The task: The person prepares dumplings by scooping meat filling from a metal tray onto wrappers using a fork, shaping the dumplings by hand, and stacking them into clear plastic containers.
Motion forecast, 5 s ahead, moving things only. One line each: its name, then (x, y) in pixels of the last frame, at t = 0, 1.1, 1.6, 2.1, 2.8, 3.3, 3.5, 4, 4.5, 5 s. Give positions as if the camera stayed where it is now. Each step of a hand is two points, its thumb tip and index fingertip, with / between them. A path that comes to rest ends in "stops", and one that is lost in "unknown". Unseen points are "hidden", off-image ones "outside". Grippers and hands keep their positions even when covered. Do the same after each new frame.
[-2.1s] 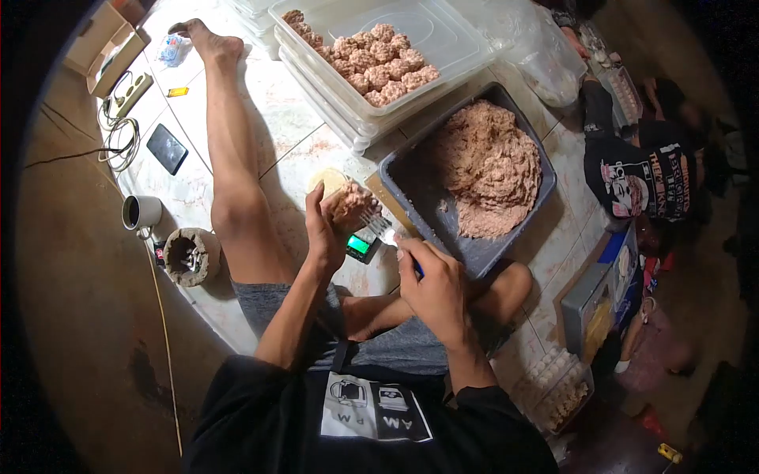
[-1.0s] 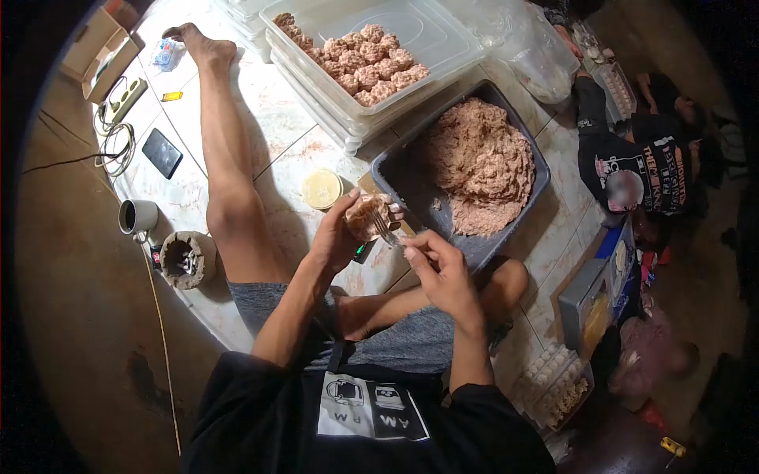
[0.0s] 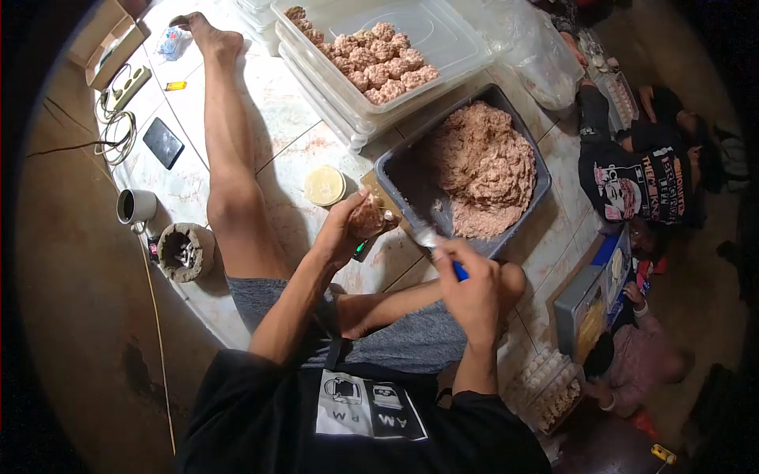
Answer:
blue-handled metal fork: (436, 245) (406, 238) (435, 224) (407, 244) (410, 253) (413, 240) (421, 240) (422, 236) (411, 253) (430, 245)
meat dumpling in round wrapper: (369, 218) (363, 234) (367, 238) (376, 229) (376, 232) (363, 213) (369, 217) (385, 216) (373, 219) (368, 210)
left hand: (361, 187)/(383, 198) (347, 181)/(386, 228) (344, 184)/(393, 223) (362, 192)/(391, 211) (395, 245)/(387, 229) (402, 239)/(381, 211) (396, 238)/(379, 204) (400, 245)/(395, 208) (405, 244)/(393, 219) (397, 228)/(379, 218)
right hand: (444, 248)/(443, 240) (414, 248)/(410, 241) (428, 233)/(432, 223) (396, 250)/(408, 252) (403, 252)/(401, 244) (421, 251)/(419, 244) (422, 254)/(421, 245) (425, 251)/(423, 245) (412, 260)/(416, 267) (429, 256)/(426, 257)

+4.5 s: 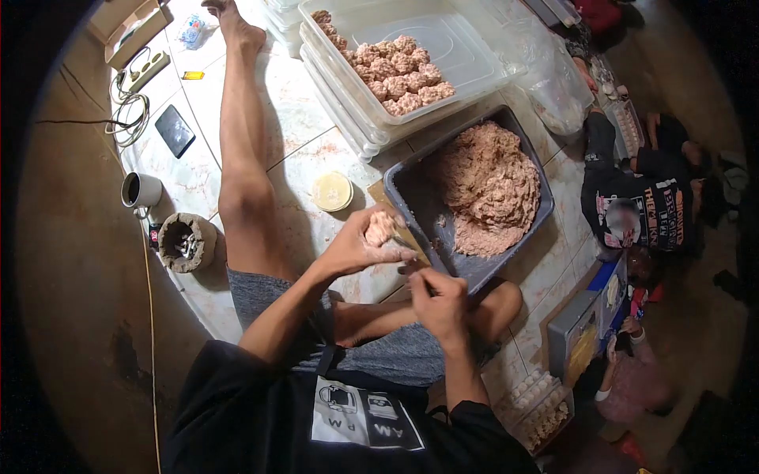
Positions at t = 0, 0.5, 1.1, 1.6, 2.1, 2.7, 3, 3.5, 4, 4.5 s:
blue-handled metal fork: (414, 265) (433, 258) (418, 270) (471, 242) (437, 279) (409, 266) (428, 262) (506, 236) (401, 264) (405, 270)
meat dumpling in round wrapper: (379, 229) (375, 220) (375, 229) (373, 223) (379, 241) (386, 247) (385, 242) (366, 238) (386, 245) (379, 241)
left hand: (409, 255)/(399, 230) (402, 240)/(385, 228) (394, 238)/(381, 227) (398, 234)/(382, 227) (407, 256)/(395, 247) (389, 248)/(388, 238) (386, 245)/(383, 237) (405, 247)/(381, 242) (394, 246)/(384, 241) (396, 230)/(381, 229)
right hand: (414, 272)/(417, 279) (431, 269)/(428, 270) (423, 270)/(425, 275) (478, 248)/(480, 246) (444, 279)/(446, 275) (415, 271)/(420, 272) (429, 263)/(433, 262) (509, 237)/(513, 242) (414, 270)/(419, 271) (409, 274)/(415, 274)

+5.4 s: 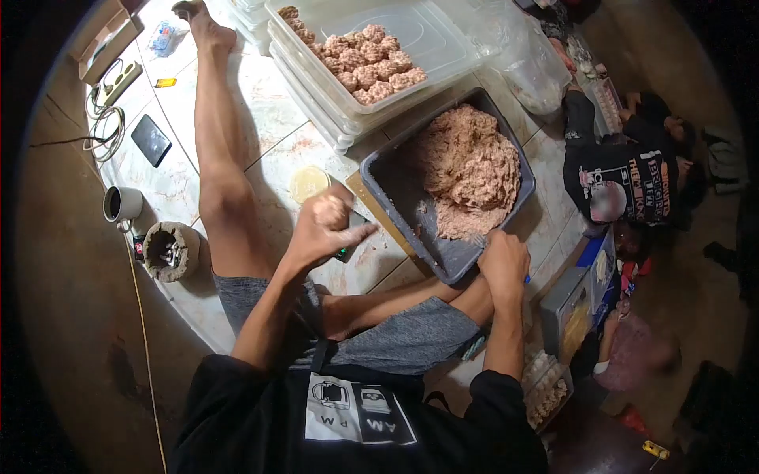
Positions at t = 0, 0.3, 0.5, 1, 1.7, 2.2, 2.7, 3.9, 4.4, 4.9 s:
blue-handled metal fork: (487, 242) (482, 242) (479, 242) (479, 242) (479, 242) (479, 242) (495, 248) (371, 229) (366, 223) (364, 231)
meat dumpling in round wrapper: (331, 212) (370, 222) (361, 214) (443, 91) (352, 44) (321, 33) stops
left hand: (372, 223)/(347, 223) (394, 234)/(370, 232) (390, 237)/(375, 209) (294, 188)/(301, 158) (278, 170)/(286, 177) (331, 201)/(323, 181) (318, 192)/(318, 180) (364, 205)/(364, 201) (291, 180)/(350, 190) (295, 183)/(350, 188)
right hand: (494, 246)/(493, 247) (474, 227)/(473, 209) (408, 257)/(408, 216) (421, 94)/(431, 58) (289, 4)/(322, 21) (496, 179)/(515, 185) (495, 254)/(500, 251) (371, 230)/(372, 229) (372, 233)/(371, 225) (371, 240)/(372, 234)

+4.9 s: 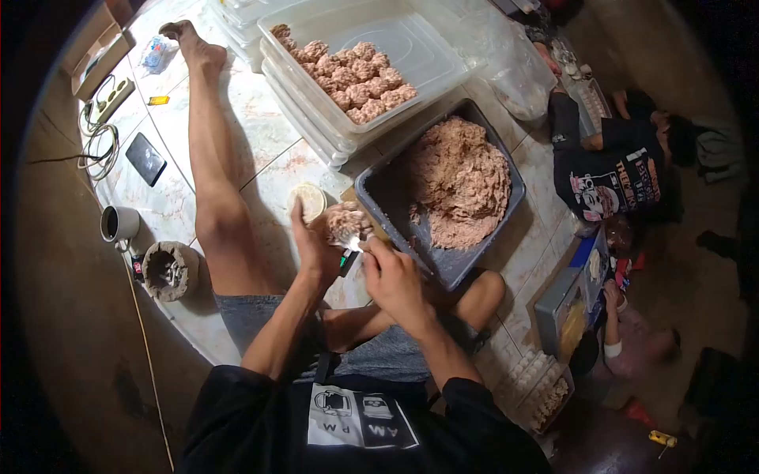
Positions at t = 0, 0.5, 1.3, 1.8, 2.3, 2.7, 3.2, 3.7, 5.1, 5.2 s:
blue-handled metal fork: (362, 246) (421, 224) (353, 250) (387, 227) (388, 224) (414, 228) (392, 254) (398, 252) (381, 275) (387, 273)
meat dumpling in round wrapper: (344, 223) (317, 219) (316, 225) (360, 240) (361, 252) (336, 218) (339, 233) (336, 231) (349, 239) (346, 243)
left hand: (292, 201)/(345, 205) (292, 195)/(329, 193) (273, 199)/(323, 195) (336, 208)/(372, 209) (334, 215)/(338, 185) (356, 223)/(348, 211) (372, 249)/(358, 235) (363, 238)/(352, 224) (388, 263)/(361, 251) (383, 260)/(357, 251)
right hand: (369, 255)/(369, 249) (427, 223)/(428, 221) (360, 256)/(360, 251) (374, 236)/(382, 239) (375, 249)/(370, 244) (410, 234)/(408, 229) (394, 265)/(390, 257) (400, 267)/(398, 258) (383, 286)/(382, 283) (374, 283)/(376, 281)

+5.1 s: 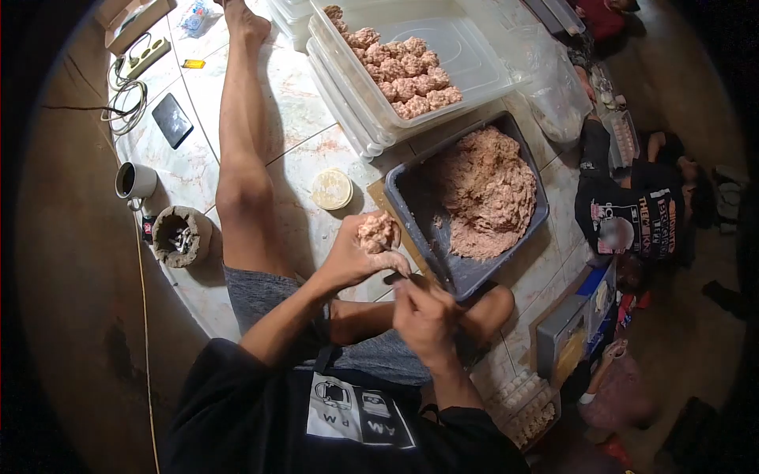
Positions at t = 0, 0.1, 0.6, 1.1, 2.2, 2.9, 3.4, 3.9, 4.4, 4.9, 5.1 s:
blue-handled metal fork: (403, 275) (409, 274) (410, 267) (416, 267) (448, 255) (462, 251) (520, 263) (480, 228) (453, 216) (435, 205) (457, 233)
meat dumpling in round wrapper: (376, 233) (371, 237) (379, 235) (384, 237) (384, 237) (375, 240) (347, 215) (360, 223) (369, 229) stops
left hand: (411, 264)/(385, 247) (406, 259)/(381, 246) (387, 240)/(380, 227) (394, 232)/(376, 232) (399, 257)/(382, 244) (411, 266)/(393, 256) (381, 225)/(363, 216) (381, 239)/(383, 217) (343, 203)/(340, 194) (331, 201)/(336, 189) (334, 201)/(340, 187)
right hand: (402, 286)/(401, 283) (393, 281)/(395, 279) (414, 266)/(417, 271) (423, 271)/(424, 272) (447, 263)/(453, 265) (453, 257)/(459, 257) (518, 274)/(522, 264) (472, 235)/(473, 228) (454, 226)/(449, 219) (434, 213)/(432, 216) (459, 240)/(463, 224)

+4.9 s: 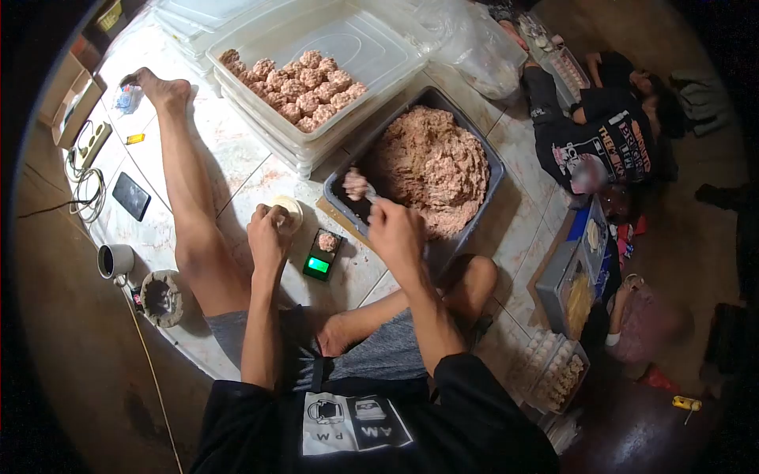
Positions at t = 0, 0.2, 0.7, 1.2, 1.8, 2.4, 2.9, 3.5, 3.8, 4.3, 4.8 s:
blue-handled metal fork: (375, 200) (400, 220) (406, 245) (357, 243) (424, 209) (330, 240) (329, 238) (340, 248) (373, 241) (409, 219) (405, 213)
meat dumpling in round wrapper: hidden hidden hidden (290, 221) (287, 227) (301, 226) (308, 224) (309, 229) (289, 225) stops
left hand: (285, 226)/(286, 214) (286, 226)/(288, 212) (282, 223)/(282, 213) (261, 198)/(294, 194) (272, 205)/(283, 205) (263, 211)/(298, 204) (266, 215)/(310, 206) (267, 210)/(314, 206) (256, 212)/(295, 204) (266, 206)/(299, 200) (263, 207)/(298, 200)
right hand: (376, 208)/(376, 211) (404, 227)/(404, 209) (408, 254)/(409, 236) (361, 249)/(359, 233) (427, 212)/(430, 210) (334, 254)/(333, 249) (335, 245)/(340, 243) (341, 250)/(346, 247) (374, 246)/(379, 244) (409, 217)/(413, 214) (407, 209)/(409, 212)

